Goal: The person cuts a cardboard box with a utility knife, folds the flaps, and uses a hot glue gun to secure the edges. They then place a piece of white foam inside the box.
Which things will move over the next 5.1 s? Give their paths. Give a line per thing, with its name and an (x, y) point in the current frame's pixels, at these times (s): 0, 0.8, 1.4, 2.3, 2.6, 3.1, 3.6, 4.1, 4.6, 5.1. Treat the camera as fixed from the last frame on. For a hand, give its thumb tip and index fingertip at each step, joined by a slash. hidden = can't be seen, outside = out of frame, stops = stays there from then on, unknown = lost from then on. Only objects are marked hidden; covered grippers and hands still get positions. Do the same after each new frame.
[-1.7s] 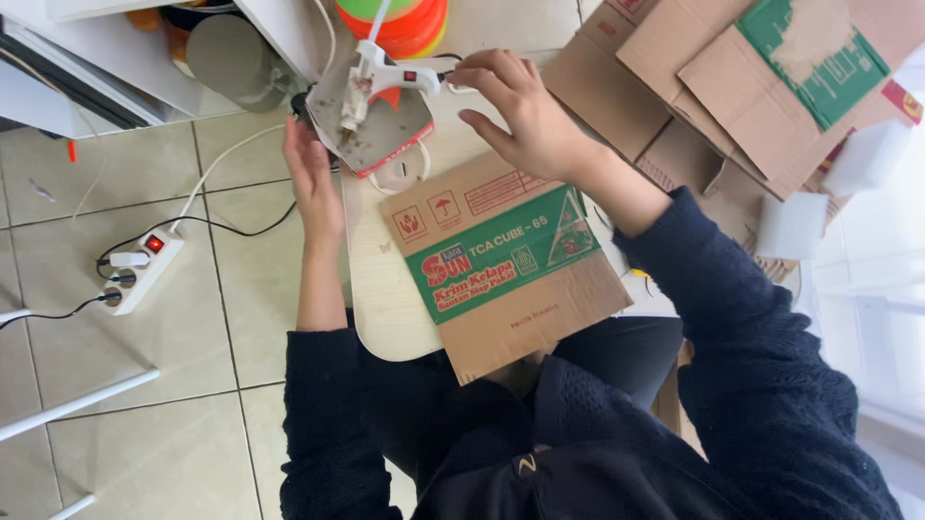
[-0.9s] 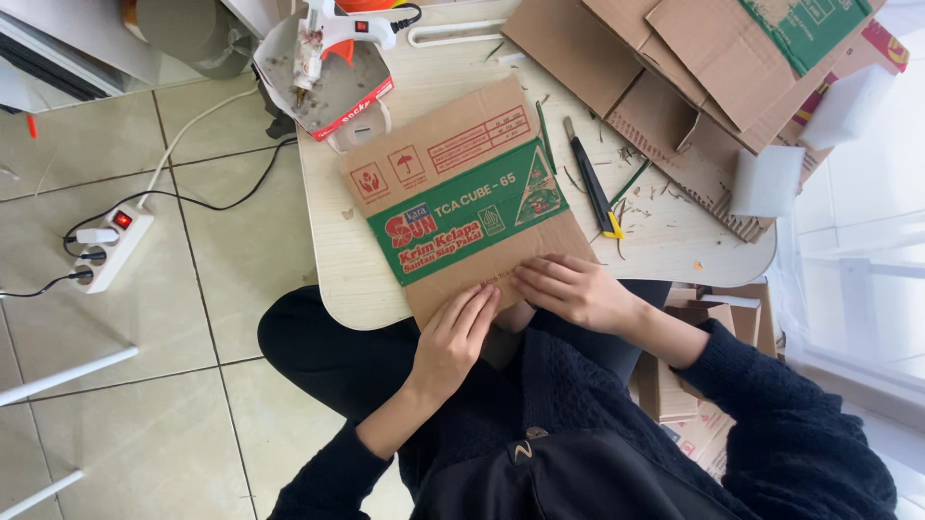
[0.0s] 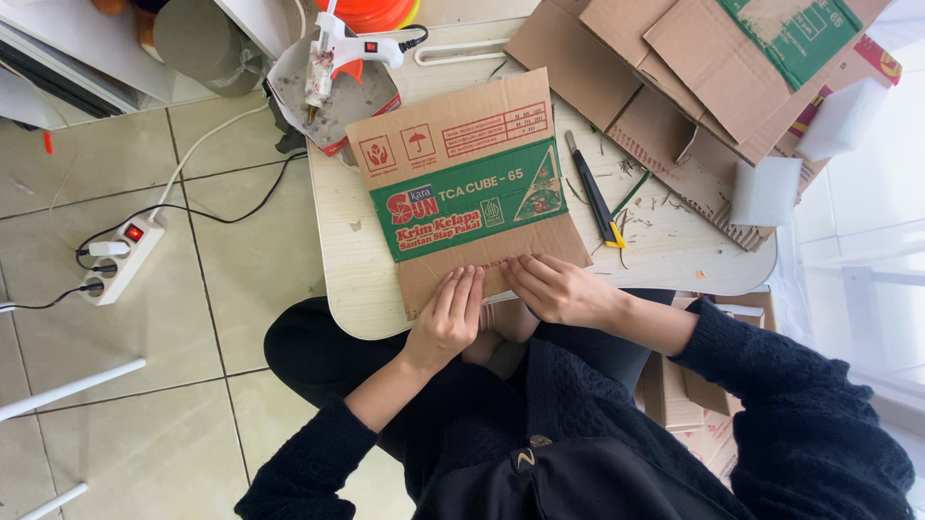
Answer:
left hand: (486, 300)/(481, 278) (484, 295)/(481, 278) (426, 302)/(435, 284) (431, 312)/(428, 302) (433, 306)/(431, 298) (465, 297)/(473, 281) (459, 289)/(467, 280) (460, 295)/(472, 282) (443, 324)/(425, 304) (441, 316)/(432, 303)
right hand: (517, 296)/(507, 281) (518, 294)/(505, 281) (545, 277)/(539, 268) (552, 264)/(555, 265) (549, 258)/(554, 261) (525, 282)/(526, 281) (519, 272)/(521, 272) (525, 276)/(520, 273) (568, 278)/(556, 270) (559, 265)/(555, 263)

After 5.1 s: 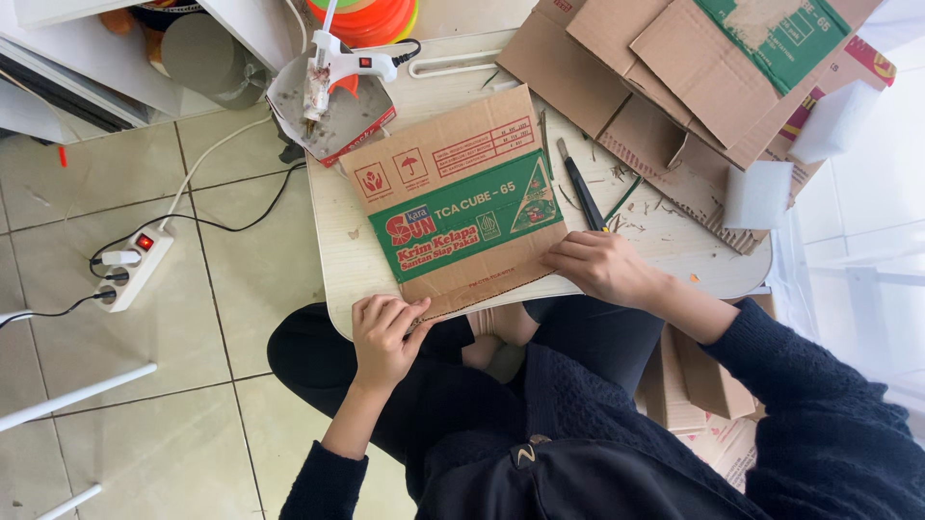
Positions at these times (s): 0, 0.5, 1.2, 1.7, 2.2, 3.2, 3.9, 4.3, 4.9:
cardboard sheet with green SUN label: (461, 211) (460, 214) (461, 225) (461, 222) (458, 221) (462, 223) (461, 224) (464, 226) (466, 230)
left hand: (437, 323)/(428, 310) (424, 302)/(417, 312) (435, 316)/(434, 310) (487, 299)/(463, 299) (476, 291)/(457, 291) (409, 316)/(411, 313) (410, 317)/(413, 318) stops
right hand: (551, 272)/(547, 270) (545, 261)/(543, 259) (565, 269)/(553, 264) (493, 295)/(508, 290) (483, 289)/(508, 277) (447, 305)/(461, 300) (447, 305)/(460, 307) (476, 301)/(477, 290) (560, 280)/(555, 266)

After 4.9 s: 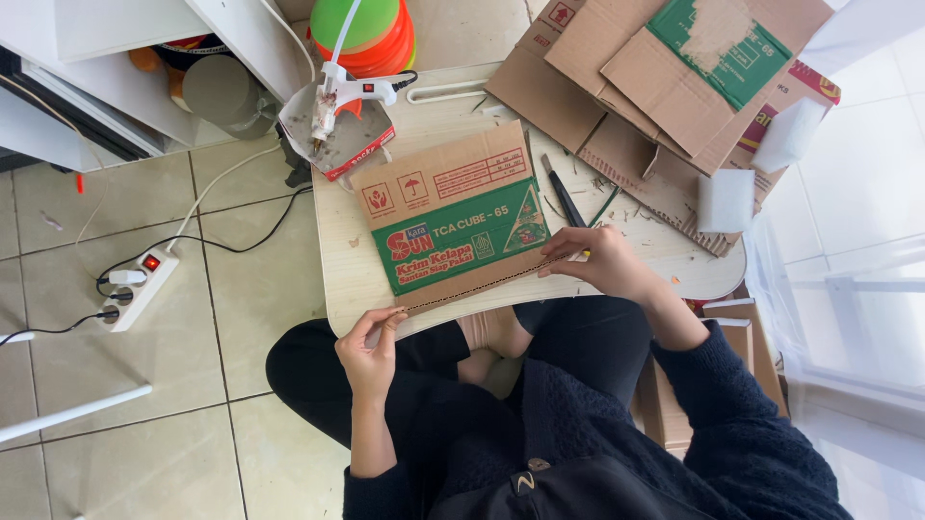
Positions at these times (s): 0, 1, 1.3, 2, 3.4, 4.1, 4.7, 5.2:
cardboard sheet with green SUN label: (457, 231) (460, 235) (456, 231) (459, 250) (468, 282) (469, 285) (465, 283) (461, 280)
left hand: (405, 316)/(404, 320) (411, 351)/(409, 345) (414, 352)/(411, 348) (444, 326)/(451, 328) (424, 248)/(412, 233) (426, 243)/(406, 240) (394, 250)/(391, 237) (396, 254)/(396, 244)
right hand: (545, 276)/(540, 262) (565, 305)/(562, 290) (561, 307)/(559, 292) (529, 297)/(522, 291) (489, 226)/(467, 204) (488, 223)/(478, 204) (507, 214)/(493, 200) (503, 225)/(494, 214)

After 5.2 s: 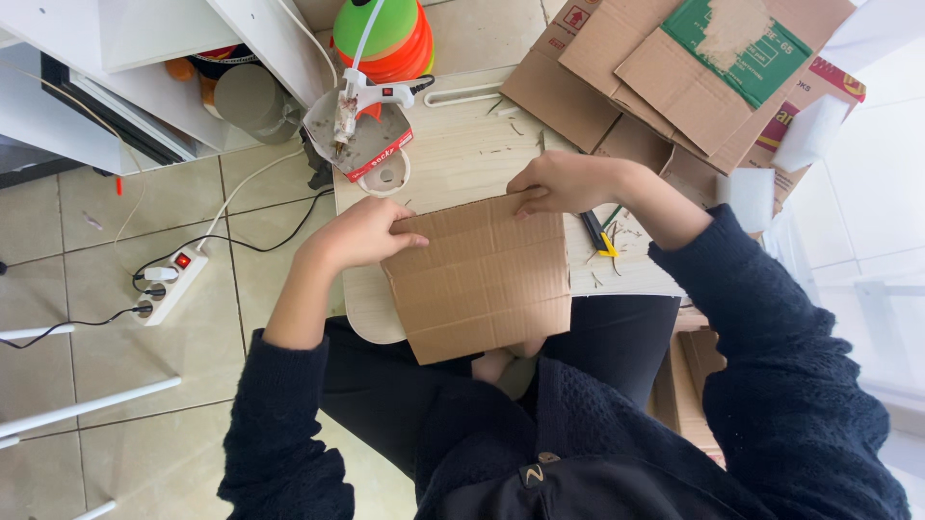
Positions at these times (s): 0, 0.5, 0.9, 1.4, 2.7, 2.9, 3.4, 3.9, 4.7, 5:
cardboard sheet with green SUN label: (480, 277) (492, 228) (483, 255) (483, 253) (482, 257) (483, 256) (483, 253) (485, 249) (513, 290) (504, 283)
left hand: (417, 251)/(417, 241) (435, 306)/(441, 302) (451, 333)/(451, 346) (459, 339)/(449, 344) (493, 314)/(478, 313) (499, 312)/(478, 310) (490, 289)/(471, 299) (469, 330)/(452, 324) (332, 297)/(318, 254) (372, 300)/(440, 277)
right hand: (521, 223)/(513, 213) (576, 278)/(576, 278) (562, 321)/(558, 318) (553, 311)/(555, 311) (555, 292)/(557, 301) (509, 306)/(527, 307) (497, 286)/(523, 287) (528, 306)/(554, 298) (575, 326)/(566, 319) (583, 315)/(575, 309)

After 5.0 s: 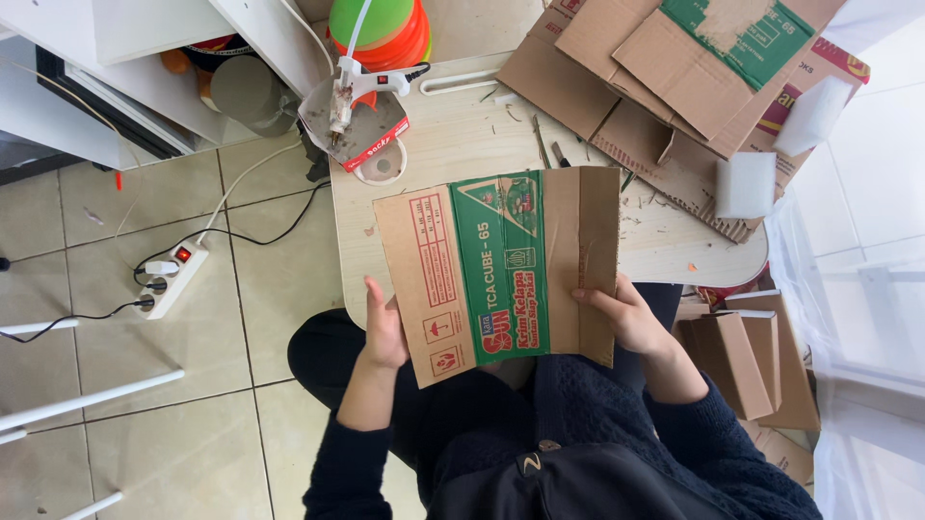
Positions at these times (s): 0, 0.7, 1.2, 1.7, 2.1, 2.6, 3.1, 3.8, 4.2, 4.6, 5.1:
cardboard sheet with green SUN label: (500, 269) (496, 254) (491, 256) (494, 264) (501, 296) (497, 297) (492, 295) (481, 269) (479, 284) (475, 294) (477, 305)
left hand: (366, 286)/(436, 264) (505, 289)/(459, 251) (509, 299)/(468, 261) (516, 316)/(477, 261) (460, 342)/(458, 301) (493, 346)/(475, 294) (482, 330)/(481, 288) (473, 296)/(447, 269) (508, 286)/(509, 272) (504, 286)/(504, 282) (505, 278)/(498, 268)
right hand: (580, 300)/(572, 294) (516, 314)/(538, 247) (520, 306)/(534, 246) (514, 326)/(530, 256) (548, 293)/(529, 256) (498, 327)/(509, 266) (495, 311)/(510, 257) (490, 281)/(529, 239) (497, 318)/(517, 249) (493, 317)/(514, 265) (494, 322)/(514, 269)

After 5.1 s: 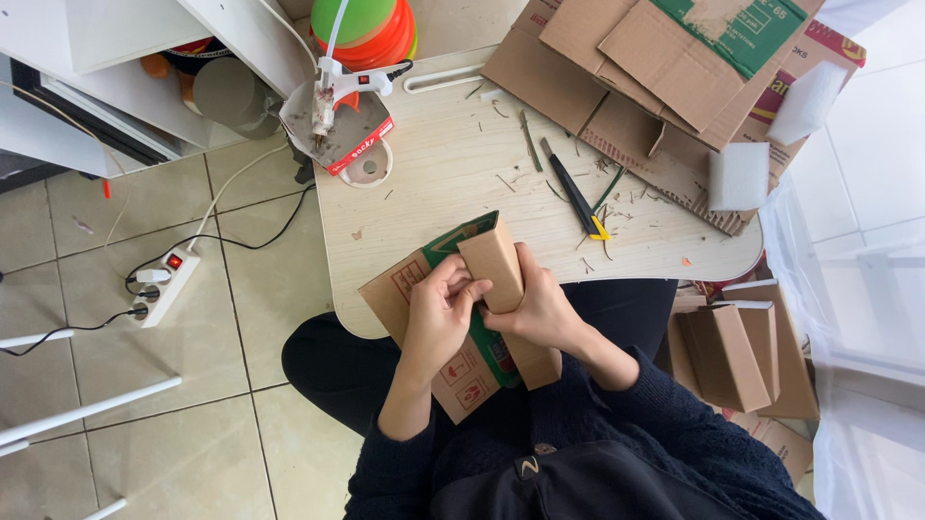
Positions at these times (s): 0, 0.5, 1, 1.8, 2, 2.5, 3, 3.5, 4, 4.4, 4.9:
cardboard sheet with green SUN label: (465, 311) (463, 313) (464, 311) (429, 237) (427, 236) (429, 249) (494, 214) (457, 264) (462, 268) (458, 268) (428, 268)
white foam block: (739, 176) (739, 176) (739, 176) (739, 176) (739, 176) (739, 176) (739, 176) (739, 176) (739, 176) (763, 174) (445, 221)
left hand: (492, 283)/(485, 273) (477, 282)/(436, 233) (455, 253)/(421, 216) (482, 248)/(457, 219) (498, 267)/(470, 231) (481, 260)/(469, 238) (367, 289)/(322, 246) (372, 303)/(392, 277) (411, 299)/(420, 286) (404, 282)/(401, 266) (399, 301)/(345, 238)
right hand: (484, 327)/(503, 272) (473, 329)/(494, 273) (467, 326)/(490, 265) (482, 313)/(509, 248) (482, 307)/(504, 244) (485, 318)/(506, 254) (544, 298)/(553, 234) (511, 304)/(513, 237) (630, 224)/(651, 188) (734, 197)/(792, 188) (466, 224)/(453, 200)

